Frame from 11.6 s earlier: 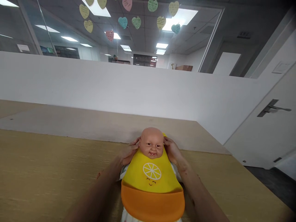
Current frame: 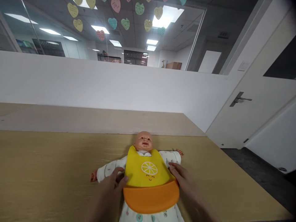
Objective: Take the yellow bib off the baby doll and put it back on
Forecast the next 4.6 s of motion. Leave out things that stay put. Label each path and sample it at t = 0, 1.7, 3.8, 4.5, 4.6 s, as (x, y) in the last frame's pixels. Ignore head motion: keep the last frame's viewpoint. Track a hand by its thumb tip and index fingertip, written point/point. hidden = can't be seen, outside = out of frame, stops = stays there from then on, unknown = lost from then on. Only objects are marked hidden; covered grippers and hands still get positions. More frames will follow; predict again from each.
baby doll in white onesie: (148, 180) (146, 189) hidden hidden hidden
left hand: (128, 174)/(125, 172) (137, 182)/(132, 173) unknown
right hand: (170, 165)/(167, 163) (160, 173)/(162, 163) unknown

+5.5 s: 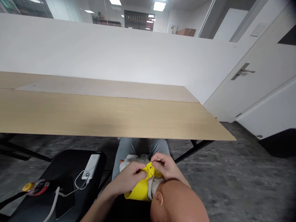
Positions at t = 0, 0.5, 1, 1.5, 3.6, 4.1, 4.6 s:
baby doll in white onesie: (155, 188) (155, 187) (154, 185) (152, 182) (149, 116) (149, 113) (150, 112)
yellow bib with orange pocket: (142, 185) (140, 187) (139, 187) (140, 187) (149, 116) (150, 113) (151, 112)
left hand: (147, 175)/(144, 180) (144, 177)/(140, 183) (141, 189)/(144, 179) (148, 184)/(148, 178) unknown
right hand: (152, 163)/(152, 166) (157, 156)/(155, 160) (157, 151)/(158, 156) (161, 147)/(160, 153) (156, 105)/(155, 106) (154, 104)/(153, 105) (155, 100)/(155, 101)

